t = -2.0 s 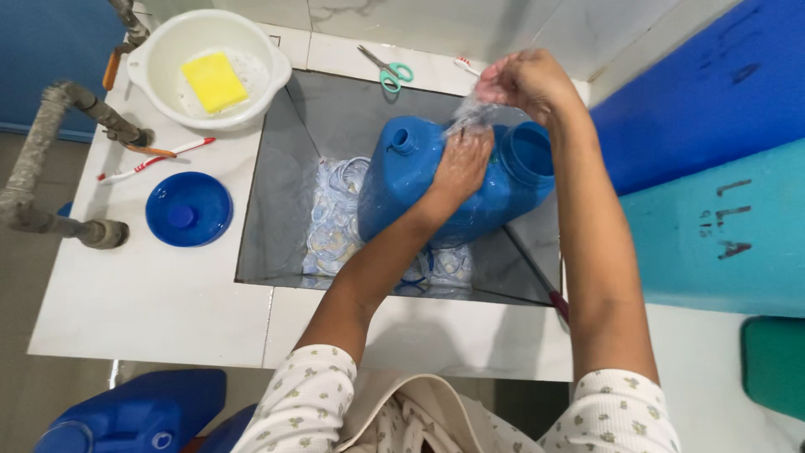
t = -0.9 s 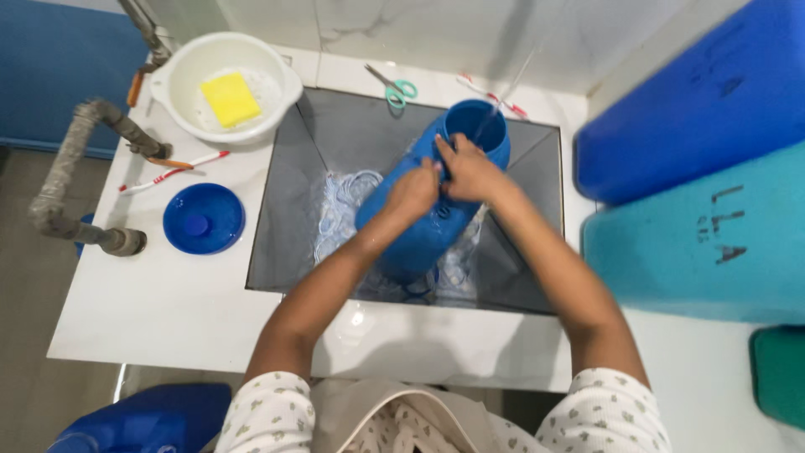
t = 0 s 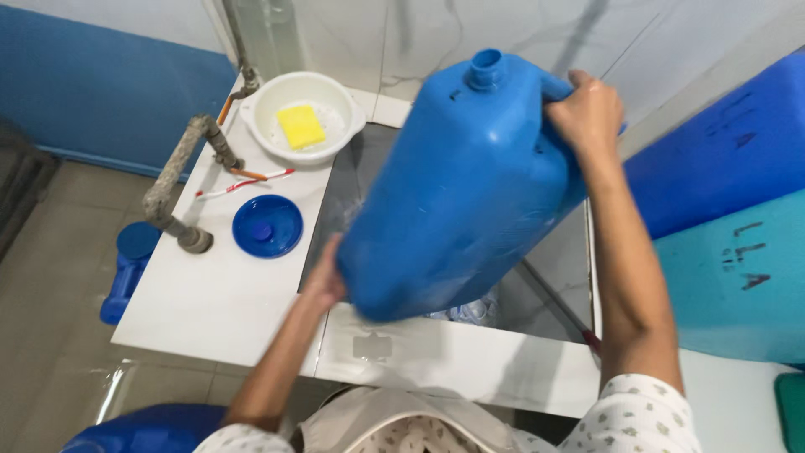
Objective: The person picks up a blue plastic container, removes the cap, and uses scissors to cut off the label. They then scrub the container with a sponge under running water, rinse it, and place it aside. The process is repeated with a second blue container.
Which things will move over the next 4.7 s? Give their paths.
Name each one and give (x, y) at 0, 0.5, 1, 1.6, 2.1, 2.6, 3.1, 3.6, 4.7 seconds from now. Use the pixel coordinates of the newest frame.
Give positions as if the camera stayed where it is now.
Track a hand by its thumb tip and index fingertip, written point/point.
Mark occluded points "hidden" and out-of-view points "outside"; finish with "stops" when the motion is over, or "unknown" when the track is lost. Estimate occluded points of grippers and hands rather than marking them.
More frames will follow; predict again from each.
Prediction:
light blue plastic jerrycan: (463, 189) (422, 183) (408, 170) (413, 170) (422, 169) (472, 184) (524, 176) (526, 181) (516, 179)
orange valve lever: (249, 175) (249, 175) (249, 175) (249, 175) (249, 175) (249, 175) (248, 173) (234, 161) (242, 169)
left hand: (335, 227)/(357, 232) (281, 223)/(299, 232) (253, 213)/(273, 213) (252, 219)/(268, 214) (281, 215)/(299, 214) (360, 131)/(345, 102) (240, 148)/(242, 150) (223, 145)/(216, 136) (235, 146)/(234, 140)
right hand: (554, 90)/(569, 71) (537, 103)/(551, 103) (532, 98)/(549, 102) (534, 96)/(548, 102) unknown

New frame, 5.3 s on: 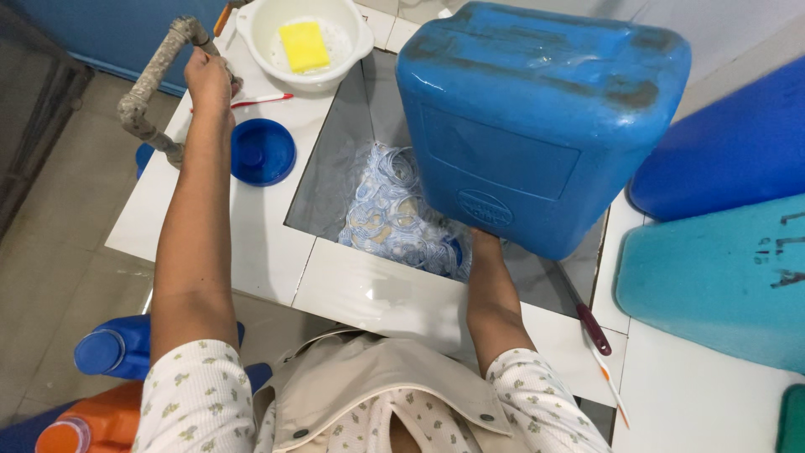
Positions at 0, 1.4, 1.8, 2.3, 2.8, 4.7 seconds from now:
light blue plastic jerrycan: (535, 126) (533, 121) (523, 77) (521, 108) (495, 195) (471, 203)
small dark blue spout cap: (252, 159) (252, 159) (252, 159) (252, 159) (252, 141) (459, 112)
left hand: (220, 61)/(223, 53) (257, 103)/(245, 76) (298, 79)/(314, 64) (338, 128)/(344, 111) (269, 152)/(269, 134) (471, 110)/(460, 109)
right hand: (469, 165)/(471, 162) (468, 164)/(471, 158) (442, 163)/(446, 157) (497, 165)/(505, 155) (556, 181)/(566, 171) (459, 209)/(450, 185)

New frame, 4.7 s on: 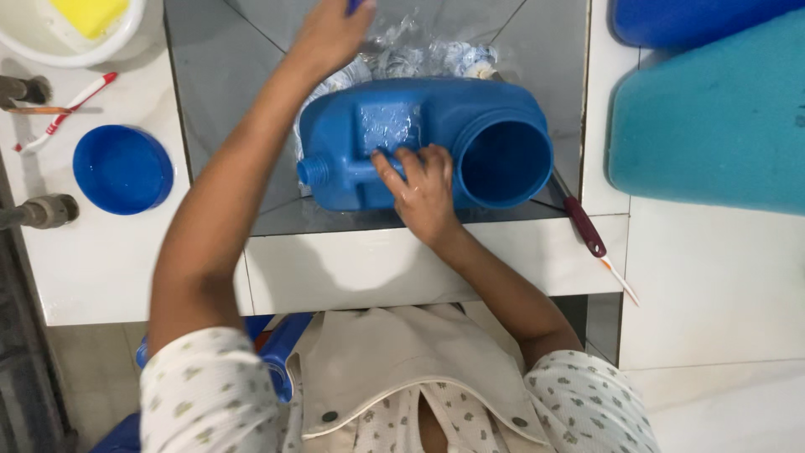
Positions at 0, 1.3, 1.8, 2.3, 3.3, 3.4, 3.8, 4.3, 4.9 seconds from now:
light blue plastic jerrycan: (421, 145) (414, 171) (420, 180) (460, 175) (467, 173) (467, 173) (467, 173) (460, 170) (408, 166)
small dark blue spout cap: (356, 6) (294, 231) (298, 226) (372, 225) (372, 225) (372, 225) (372, 225) (372, 225) (271, 186)
large round blue lid: (123, 170) (123, 170) (123, 170) (123, 174) (449, 32) (455, 26) outside outside outside
left hand: (368, 2)/(356, 0) (310, 225)/(301, 195) (324, 232)/(317, 209) (171, 196)/(167, 194) outside outside (419, 6)/outside (469, 183)/(466, 177) (389, 186)/(387, 170)
right hand: (402, 177)/(374, 155) (388, 215)/(358, 197) (389, 233)/(367, 206) (480, 203)/(463, 192) outside outside (479, 14)/outside (476, 23)/outside (485, 14)/outside

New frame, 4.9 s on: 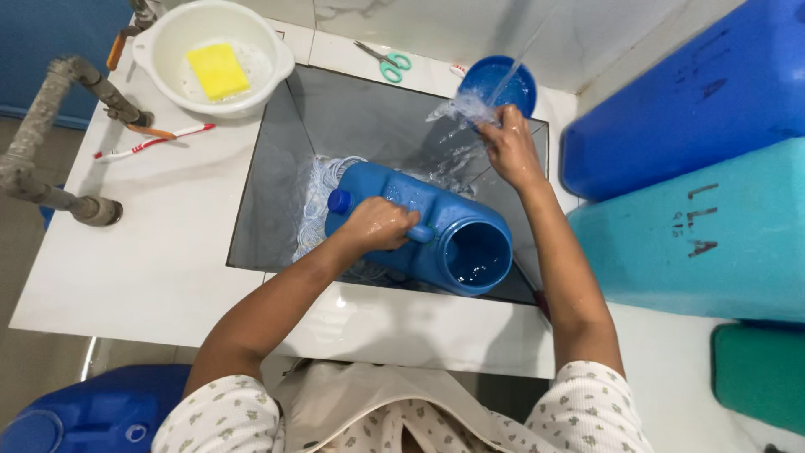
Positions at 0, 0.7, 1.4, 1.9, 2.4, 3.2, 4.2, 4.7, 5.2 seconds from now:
light blue plastic jerrycan: (418, 226) (420, 225) (435, 198) (454, 191) (430, 212) (437, 186) hidden hidden outside
small dark blue spout cap: (338, 201) (335, 206) (363, 197) (381, 186) (353, 216) (377, 133) hidden hidden hidden
large round blue lid: (498, 89) (468, 118) (503, 182) (526, 174) (498, 206) (510, 173) hidden hidden hidden
left hand: (404, 235)/(406, 222) (405, 231)/(402, 218) (437, 202)/(430, 187) (449, 194)/(448, 183) (424, 222)/(417, 209) (463, 164)/(465, 139) unknown
right hand: (484, 141)/(474, 123) (467, 110)/(475, 88) (505, 175)/(510, 145) (482, 192)/(499, 150) (501, 126)/(502, 137) (494, 86)/(487, 86) unknown

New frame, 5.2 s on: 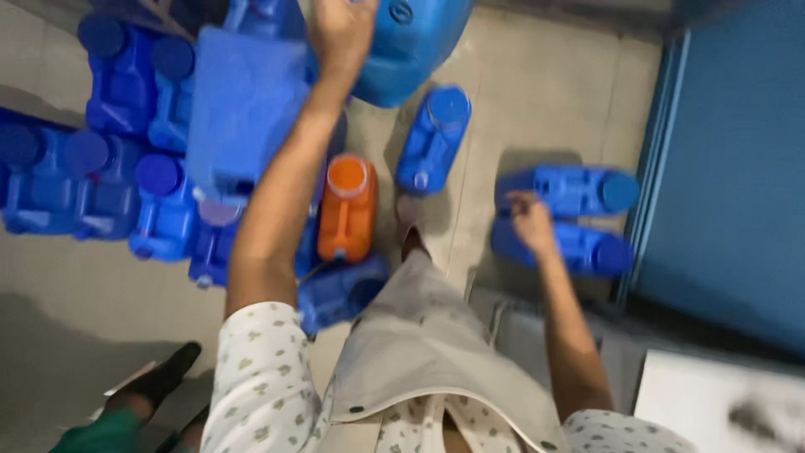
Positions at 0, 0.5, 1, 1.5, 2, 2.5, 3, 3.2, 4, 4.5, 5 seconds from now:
light blue plastic jerrycan: (405, 44) (308, 88) (299, 144) (332, 107) (332, 107) hidden hidden hidden hidden hidden hidden
large round blue lid: hidden (306, 30) (269, 102) (313, 51) hidden hidden hidden hidden hidden hidden hidden
royal blue plastic jerrycan: (433, 142) (445, 239) (464, 257) (509, 202) outside outside outside outside outside outside outside
blue lid with white seal label: (447, 108) (461, 210) (480, 232) (556, 160) outside outside outside outside outside stops
left hand: outside (315, 93)/(291, 81) (290, 162)/(270, 152) (406, 159)/(409, 138) (761, 365)/outside outside outside outside outside outside outside
right hand: (518, 203)/(510, 195) (423, 249)/(441, 237) (447, 274)/(454, 273) (530, 234)/(539, 233) outside outside outside outside outside outside outside

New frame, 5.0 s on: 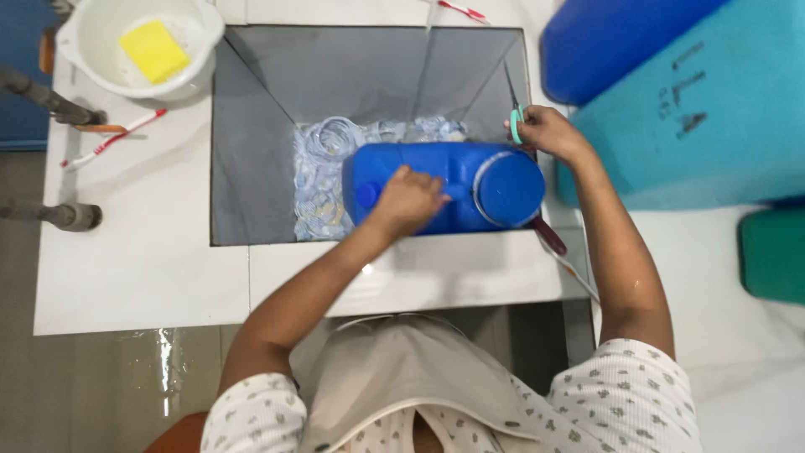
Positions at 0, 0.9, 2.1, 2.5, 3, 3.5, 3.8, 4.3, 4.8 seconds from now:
royal blue plastic jerrycan: (434, 189) (334, 216) (313, 213) stops
blue lid with white seal label: (509, 189) (382, 218) (380, 220) (369, 218) (348, 214) (292, 161) (305, 158) (302, 143) (286, 131)
mint green handled scissors: (516, 113) (378, 201) (313, 192) (326, 150) (321, 148) (309, 192) (338, 154) (330, 175) (317, 176)
left hand: (447, 193)/(435, 181) (365, 201)/(362, 180) (375, 236)/(374, 236) (338, 190)/(336, 175) (332, 197)/(319, 193) (288, 148)/(280, 131) (306, 159)/(292, 138) (296, 142)/(282, 121) (293, 143)/(275, 118)
right hand: (506, 124)/(512, 131) (377, 189)/(383, 176) (319, 204)/(328, 205) (331, 155)/(324, 152) (327, 154)/(320, 147) (351, 173)/(347, 217) (382, 143)/(366, 184) (368, 160)/(352, 206) (336, 181)/(343, 204)

